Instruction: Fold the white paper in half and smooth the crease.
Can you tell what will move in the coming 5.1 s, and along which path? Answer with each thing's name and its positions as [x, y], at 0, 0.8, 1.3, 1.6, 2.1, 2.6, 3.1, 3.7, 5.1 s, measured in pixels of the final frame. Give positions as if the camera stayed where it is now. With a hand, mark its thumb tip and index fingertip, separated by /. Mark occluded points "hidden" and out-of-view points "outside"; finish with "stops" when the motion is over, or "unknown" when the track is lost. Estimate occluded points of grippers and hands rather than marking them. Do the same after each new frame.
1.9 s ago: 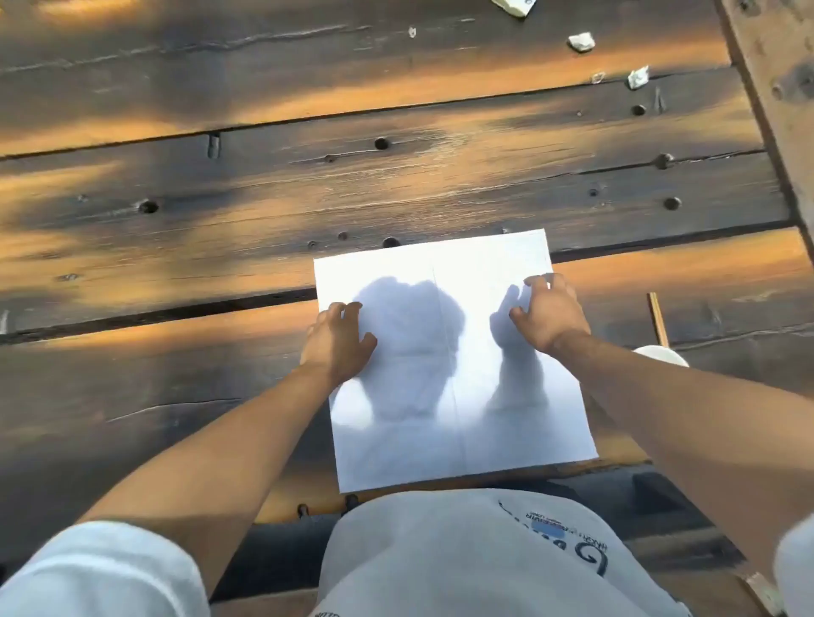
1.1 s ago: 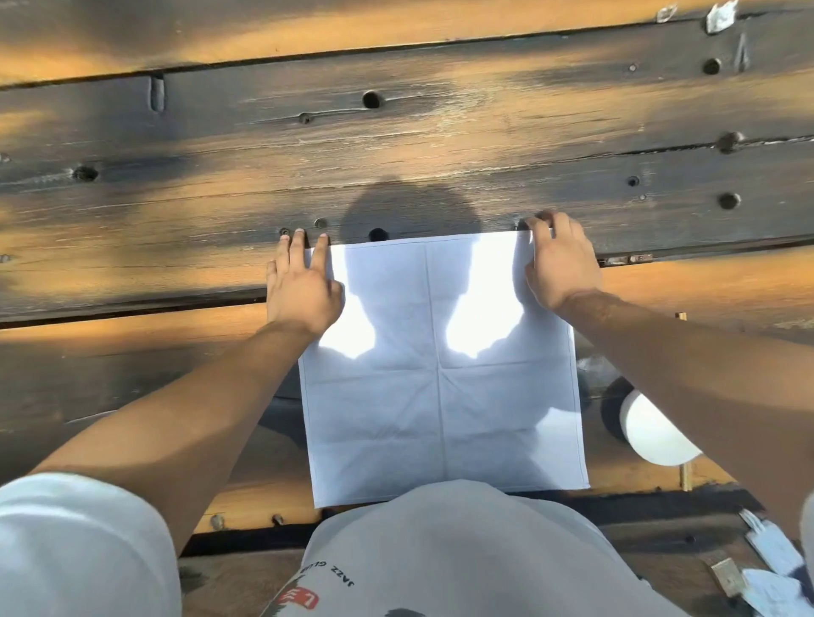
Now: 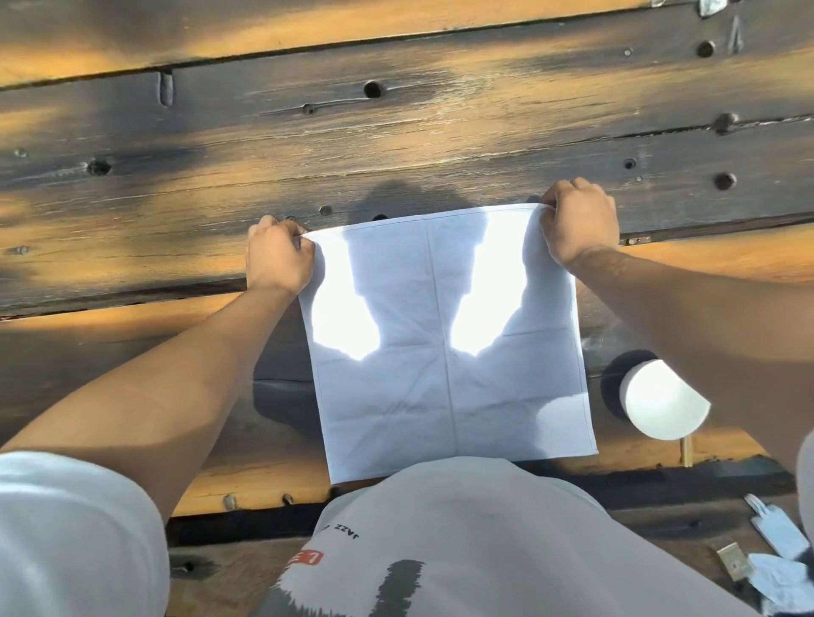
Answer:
left hand: [296, 237]/[296, 234] [393, 289]/[382, 252] [412, 314]/[398, 274] [394, 341]/[379, 303] [407, 377]/[395, 338] [400, 379]/[388, 339] [402, 379]/[387, 340] [415, 271]/[389, 229] [306, 272]/[309, 261]
right hand: [554, 203]/[550, 199] [448, 280]/[449, 242] [437, 298]/[440, 258] [458, 316]/[462, 278] [419, 377]/[422, 336] [491, 367]/[503, 330] [523, 383]/[533, 346] [505, 244]/[520, 208] [577, 245]/[574, 235]

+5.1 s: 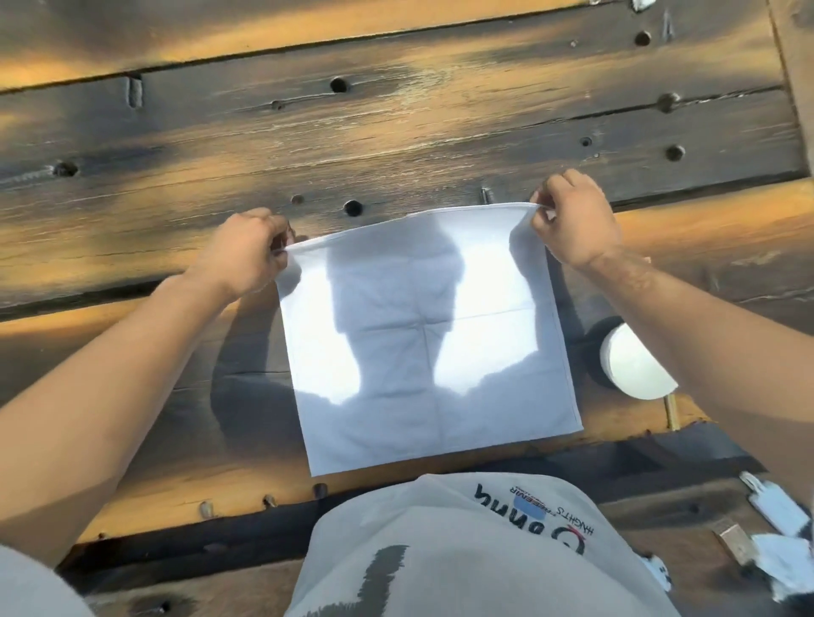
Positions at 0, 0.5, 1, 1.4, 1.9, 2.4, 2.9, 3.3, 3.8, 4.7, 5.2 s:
white square paper napkin: [424, 327] [425, 368] [433, 371] [439, 382] [440, 382] [442, 382] [442, 385] [443, 386] [430, 378] [401, 358] [400, 362]
left hand: [278, 254]/[281, 242] [259, 330]/[257, 323] [281, 404]/[285, 393] [298, 462]/[286, 442] [313, 480]/[304, 469] [314, 482]/[307, 476] [313, 481]/[307, 475] [315, 469]/[307, 468] [308, 470]/[303, 466] [499, 436]/[495, 415] [521, 411]/[515, 364]
right hand: [544, 212]/[541, 204] [580, 292]/[573, 295] [591, 376]/[581, 358] [593, 415]/[597, 401] [590, 435]/[590, 437] [588, 442]/[590, 439] [586, 449]/[594, 451] [584, 435]/[589, 428] [563, 413]/[570, 410] [548, 392]/[552, 389] [558, 399]/[557, 397]

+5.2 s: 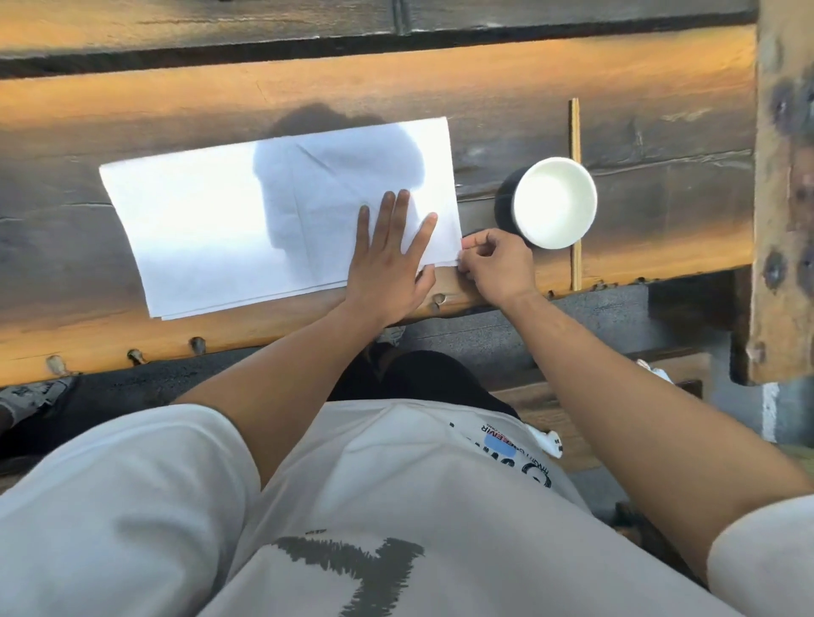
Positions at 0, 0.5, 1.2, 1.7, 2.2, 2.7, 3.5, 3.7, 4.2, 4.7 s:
white square paper napkin: [300, 216] [299, 215] [304, 215] [304, 217] [303, 218] [304, 219] [323, 206] [326, 199] [336, 202] [347, 203]
left hand: [426, 265]/[423, 213] [428, 263]/[433, 214] [427, 262]/[430, 211] [426, 266]/[420, 213] [431, 268]/[420, 214] [431, 263]/[419, 216] [429, 139]/[446, 151] [436, 125]/[456, 142] [445, 119]/[467, 138] [442, 129]/[462, 111]
right hand: [464, 251]/[463, 249] [454, 245]/[458, 251] [460, 249]/[464, 256] [459, 255]/[463, 258] [465, 258]/[465, 261] [464, 260]/[469, 260] [465, 257]/[472, 252] [468, 254]/[473, 252] [473, 258]/[475, 263] [473, 261]/[484, 257]

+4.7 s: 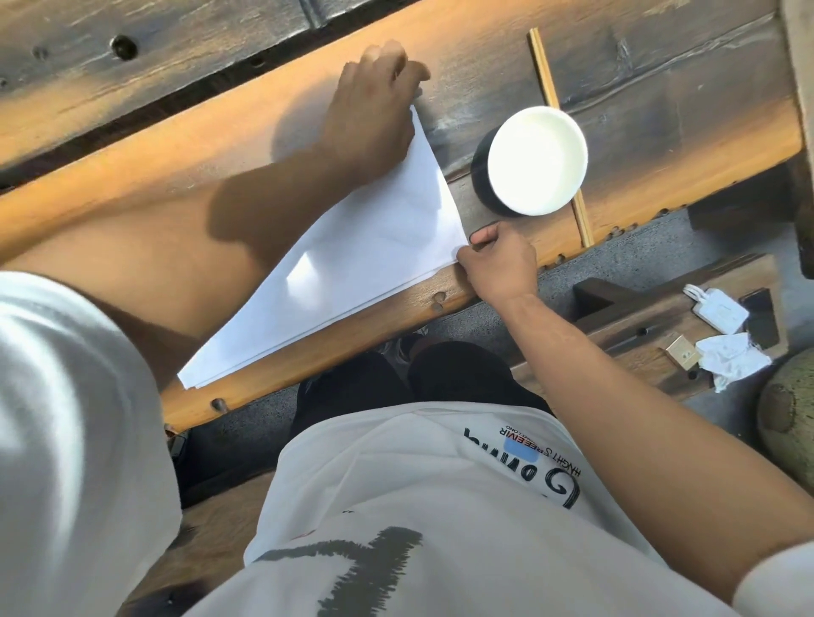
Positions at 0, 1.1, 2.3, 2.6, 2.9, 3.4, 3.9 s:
left hand: [388, 120]/[406, 92] [355, 205]/[325, 158] [325, 231]/[273, 203] [299, 241]/[243, 222] [322, 213]/[282, 181] [231, 270]/[187, 246] [231, 256]/[192, 227]
right hand: [464, 249]/[475, 241] [364, 191]/[349, 154] [357, 183]/[345, 123] [357, 180]/[345, 118] [325, 203]/[301, 154] [341, 177]/[328, 125] [288, 210]/[266, 165]

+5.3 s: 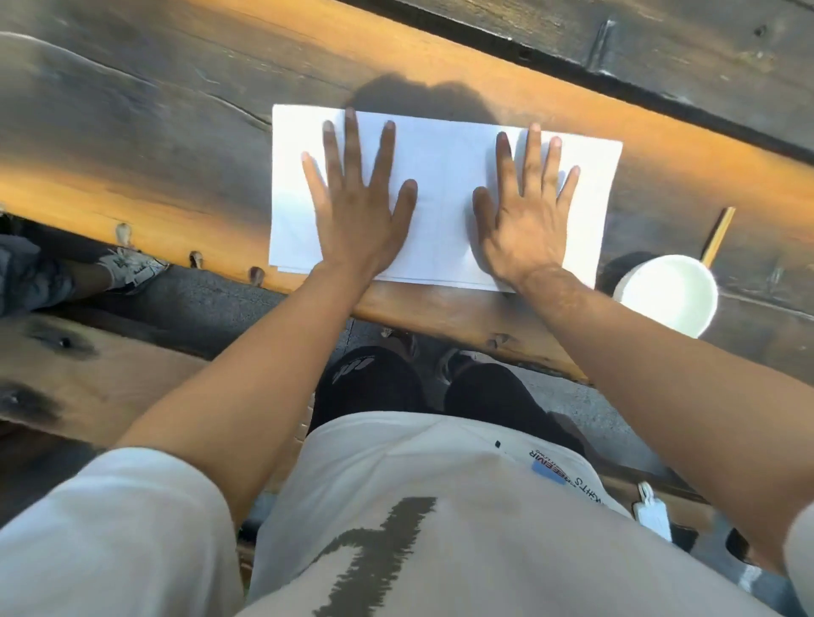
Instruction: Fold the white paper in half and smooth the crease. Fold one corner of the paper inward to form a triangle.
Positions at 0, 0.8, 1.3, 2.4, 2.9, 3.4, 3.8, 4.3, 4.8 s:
white square paper napkin: [439, 201] [439, 201] [439, 201] [448, 219] [439, 216] [454, 221] [455, 218] [471, 216] [471, 223]
left hand: [398, 178]/[373, 128] [423, 249]/[391, 205] [373, 278]/[329, 248] [285, 256]/[276, 247] [280, 257]/[268, 254] [357, 290]/[350, 270] [324, 279]/[320, 269] [329, 272]/[319, 239] [337, 278]/[335, 263]
right hand: [484, 187]/[512, 138] [518, 253]/[528, 205] [475, 281]/[476, 232] [372, 151]/[364, 120] [378, 136]/[364, 132] [405, 206]/[381, 194] [433, 181]/[411, 181] [444, 202]/[437, 171] [417, 262]/[425, 276]

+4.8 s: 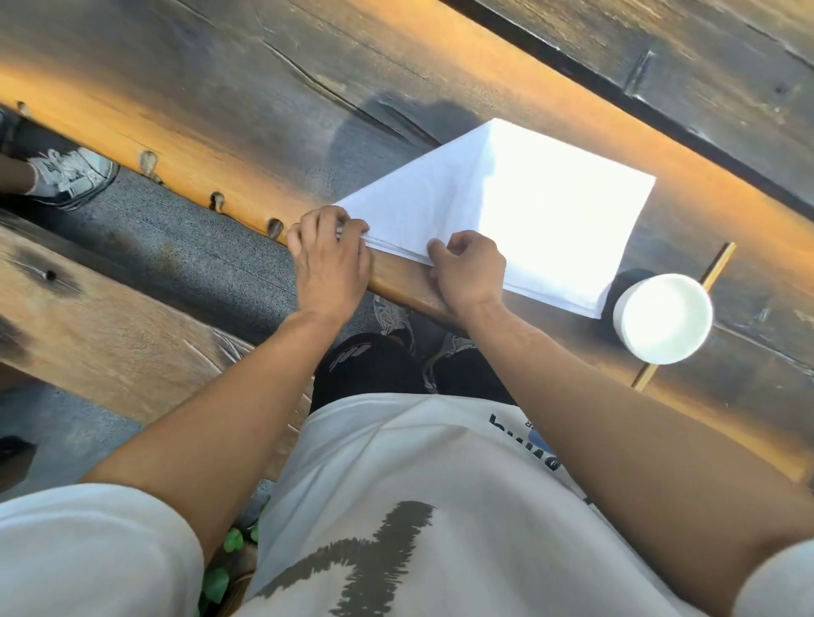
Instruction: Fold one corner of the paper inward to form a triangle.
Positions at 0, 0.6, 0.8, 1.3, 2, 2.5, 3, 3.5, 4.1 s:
left hand: [355, 245]/[355, 230] [352, 240]/[347, 224] [349, 241]/[344, 223] [344, 250]/[347, 227] [346, 263]/[348, 232] [346, 265]/[340, 239] [344, 273]/[347, 230] [346, 276]/[347, 230] [363, 292]/[352, 226]
right hand: [437, 241]/[443, 255] [446, 246]/[454, 250] [445, 248]/[453, 253] [458, 248]/[461, 250] [461, 245]/[466, 234] [328, 257]/[332, 202] [417, 231]/[410, 181] [451, 194]/[464, 142] [412, 233]/[400, 190]

